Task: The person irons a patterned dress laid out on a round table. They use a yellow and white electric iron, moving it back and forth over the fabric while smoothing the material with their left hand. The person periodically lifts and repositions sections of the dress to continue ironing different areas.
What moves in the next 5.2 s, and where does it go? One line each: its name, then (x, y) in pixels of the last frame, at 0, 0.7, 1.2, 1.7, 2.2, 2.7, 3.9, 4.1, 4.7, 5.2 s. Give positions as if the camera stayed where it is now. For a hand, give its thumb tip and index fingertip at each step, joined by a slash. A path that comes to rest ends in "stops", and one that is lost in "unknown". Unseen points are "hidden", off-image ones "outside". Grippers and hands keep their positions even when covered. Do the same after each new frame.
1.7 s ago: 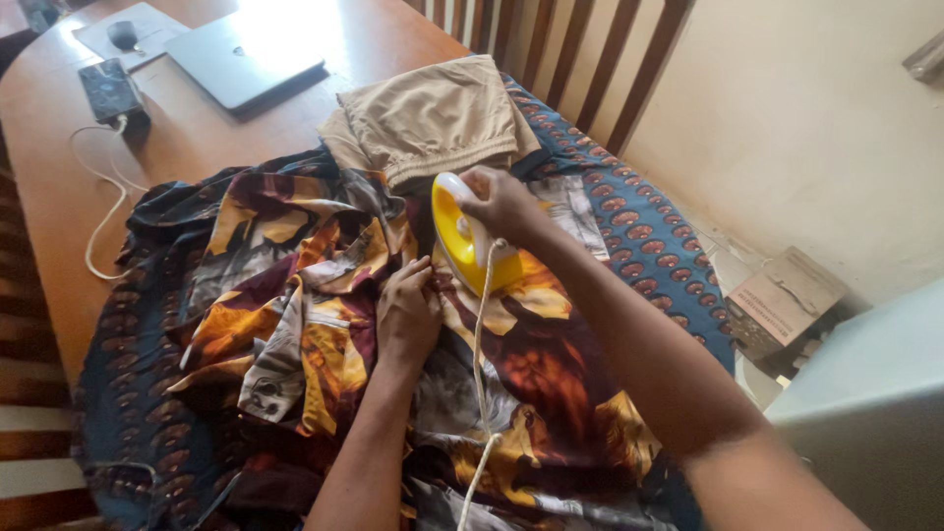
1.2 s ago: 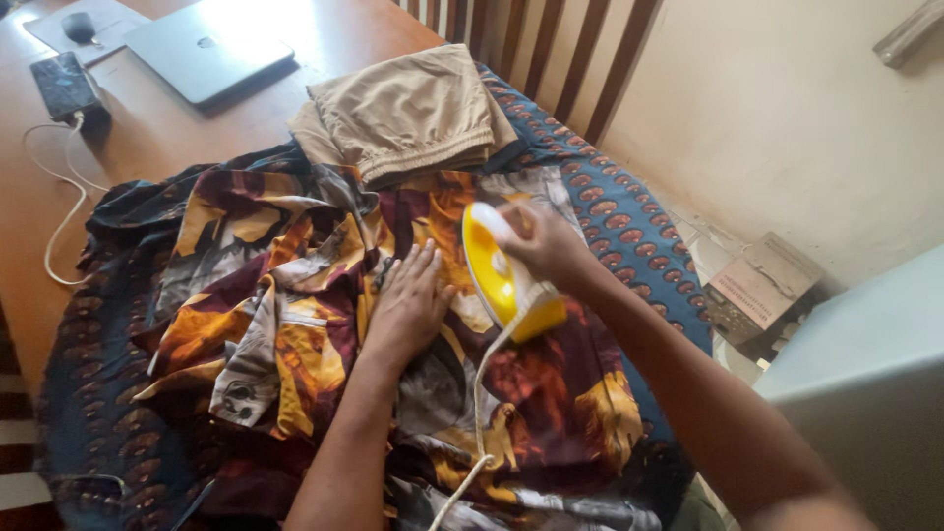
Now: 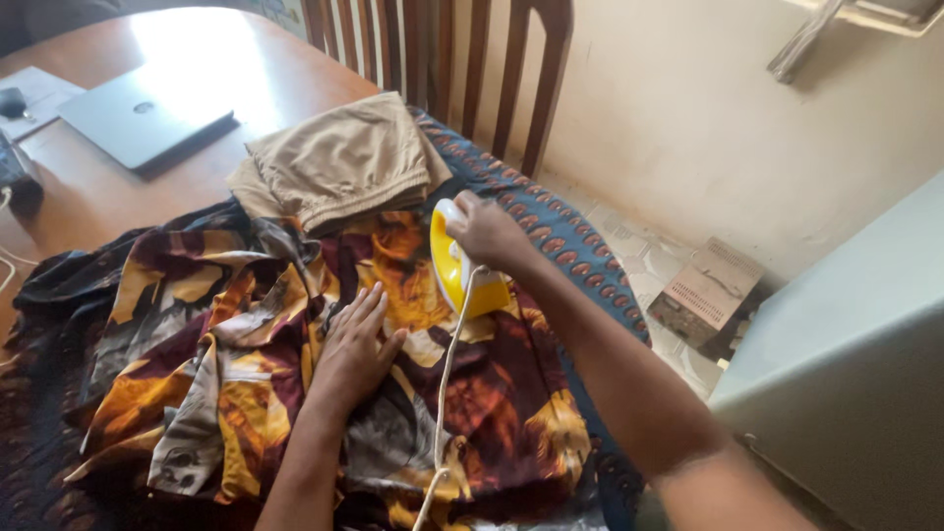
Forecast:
yellow and white electric iron: (465, 263) (465, 264) (470, 280) (474, 243) (470, 239) (519, 278) (510, 268) (502, 261) (489, 265) (483, 270)
right hand: (449, 233)/(455, 220) (451, 224)/(457, 208) (453, 242)/(456, 221) (461, 198)/(473, 194) (457, 198)/(472, 191) (510, 241)/(506, 224) (499, 231)/(494, 212) (489, 222)/(487, 205) (474, 229)/(465, 211) (470, 238)/(461, 214)

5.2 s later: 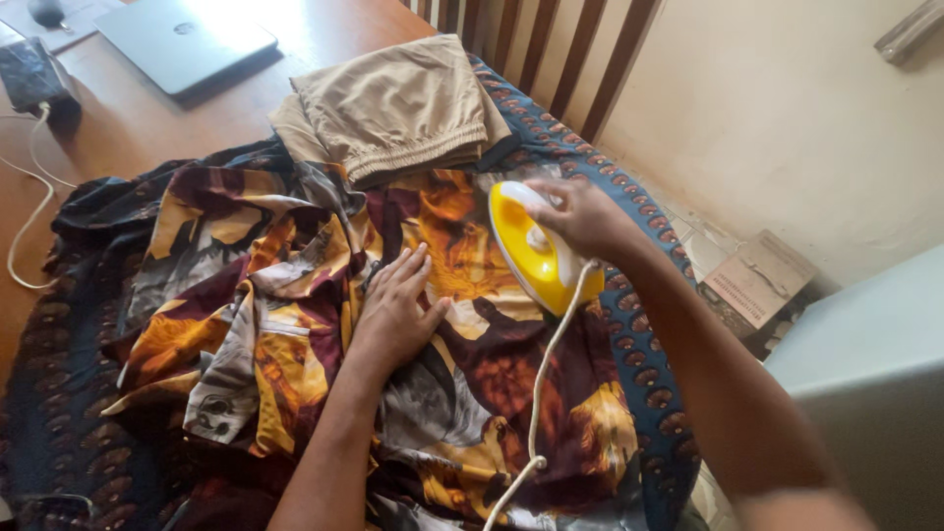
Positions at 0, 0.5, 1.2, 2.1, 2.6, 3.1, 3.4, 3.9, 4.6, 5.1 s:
yellow and white electric iron: (541, 248) (539, 260) (525, 284) (553, 326) (581, 282) (562, 217) (584, 277) (610, 386) (582, 335) (569, 375)
left hand: (447, 301)/(425, 256) (449, 301)/(427, 255) (449, 304)/(427, 258) (462, 316)/(451, 269) (464, 324)/(453, 272) (463, 326)/(453, 273) (462, 323)/(451, 270) (467, 324)/(458, 266) (505, 381)/(497, 290) (484, 405)/(459, 313)
right hand: (533, 212)/(525, 185) (532, 225)/(529, 204) (510, 247)/(513, 226) (545, 289)/(549, 258) (582, 242)/(585, 216) (560, 171)/(565, 165) (581, 233)/(587, 220) (612, 346)/(617, 322) (581, 293)/(579, 270) (569, 335)/(569, 304)

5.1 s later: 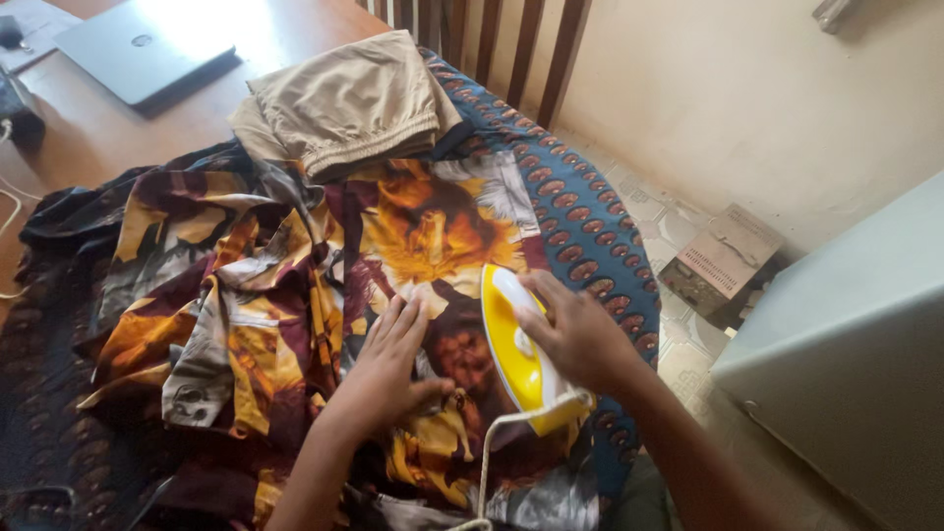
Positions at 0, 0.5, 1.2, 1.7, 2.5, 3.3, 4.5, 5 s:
yellow and white electric iron: (528, 350) (500, 338) (486, 366) (475, 316) (453, 339) (467, 356) (473, 352) (465, 346)
left hand: (453, 386)/(424, 301) (438, 424)/(404, 322) (424, 439)/(398, 324) (421, 438)/(388, 325) (395, 396)/(365, 319) (373, 411)/(356, 348) (379, 367)/(367, 318) (400, 372)/(383, 313)
right hand: (525, 311)/(525, 283) (490, 304)/(486, 276) (482, 345)/(465, 303) (459, 285)/(451, 253) (436, 314)/(425, 279) (458, 344)/(431, 304) (460, 330)/(445, 292) (456, 323)/(447, 282)

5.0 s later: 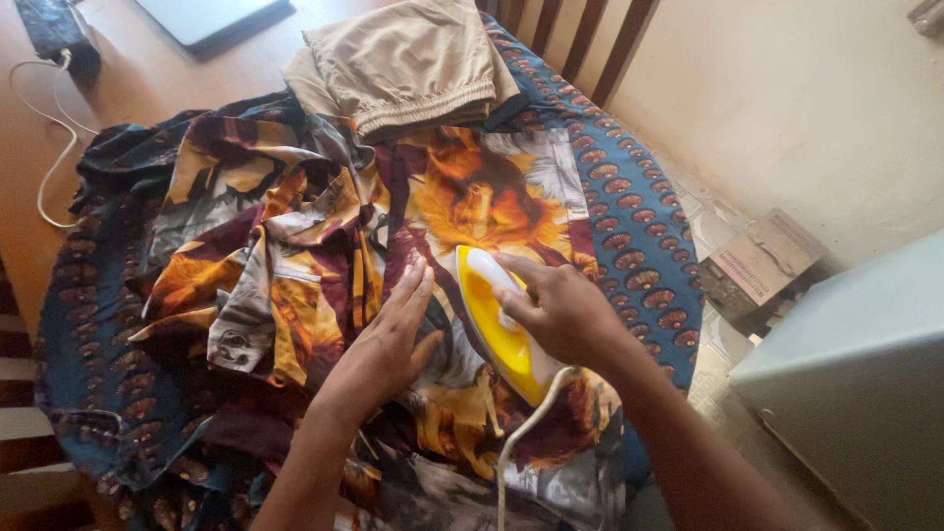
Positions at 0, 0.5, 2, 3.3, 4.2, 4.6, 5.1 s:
yellow and white electric iron: (506, 323) (526, 302) (493, 292) (455, 278) (507, 398) (521, 350) (523, 294)
left hand: (435, 341)/(423, 281) (442, 347)/(428, 287) (431, 340)/(415, 287) (420, 334)/(404, 290) (395, 346)/(400, 294) (456, 346)/(450, 294) (454, 348)/(447, 292)
right hand: (500, 299)/(493, 257) (520, 266)/(514, 228) (483, 257)/(483, 229) (441, 242)/(439, 217) (504, 393)/(482, 341) (518, 328)/(513, 285) (520, 257)/(518, 227)

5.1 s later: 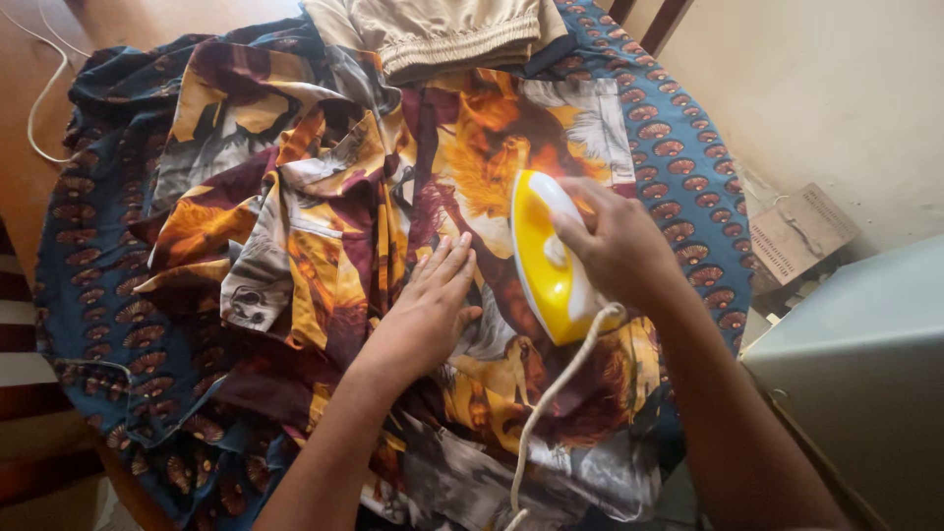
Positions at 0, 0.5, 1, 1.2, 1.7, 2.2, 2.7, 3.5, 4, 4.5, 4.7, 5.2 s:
yellow and white electric iron: (556, 258) (579, 324) (579, 314) (598, 352) (578, 251) (581, 316) (578, 345) (546, 305) (523, 309) (528, 356) (429, 392) outside
left hand: (475, 311)/(470, 252) (474, 311)/(467, 253) (473, 311)/(466, 252) (470, 312)/(466, 254) (471, 313)/(465, 256) (469, 309)/(467, 254) (469, 311)/(465, 255) (459, 302)/(452, 274) (443, 289)/(432, 293) (467, 370)/(476, 353) (438, 493)/(431, 398) outside/(229, 502)
right hand: (557, 217)/(554, 184) (583, 303)/(584, 250) (584, 283)/(582, 238) (603, 320)/(611, 274) (582, 202)/(590, 182) (590, 280)/(589, 250) (579, 313)/(580, 270) (544, 283)/(535, 234) (511, 287)/(503, 240) (513, 340)/(526, 305) (454, 402)/(451, 343) outside/(259, 476)

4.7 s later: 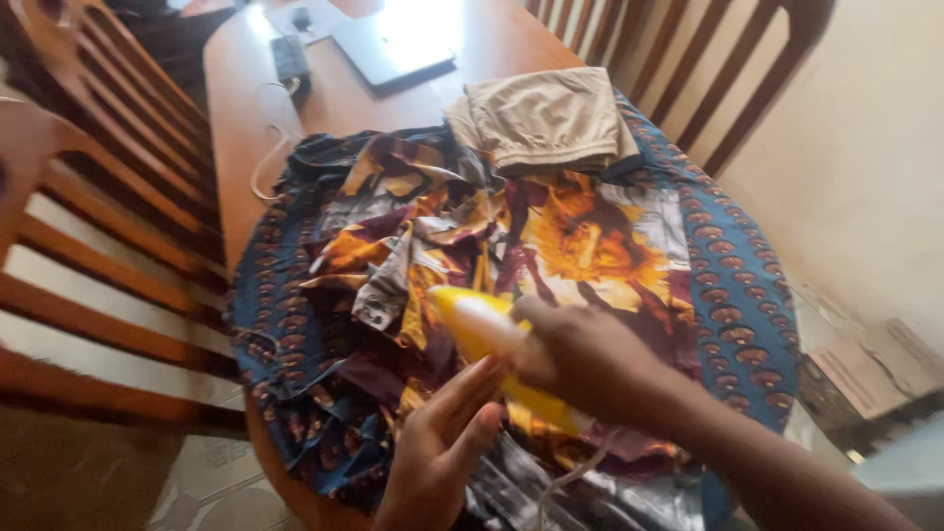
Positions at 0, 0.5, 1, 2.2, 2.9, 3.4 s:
yellow and white electric iron: (499, 351) (343, 397) (216, 273) (276, 325) stops
left hand: (495, 412)/(498, 364) (349, 457)/(354, 401) (239, 360)/(240, 315) (266, 390)/(276, 373) (471, 417)/(476, 388) (495, 384)/(497, 363)
right hand: (515, 360)/(519, 325) (376, 429)/(383, 377) (269, 343)/(278, 280) (425, 297)/(421, 276) (505, 390)/(499, 382) (512, 404)/(522, 338)

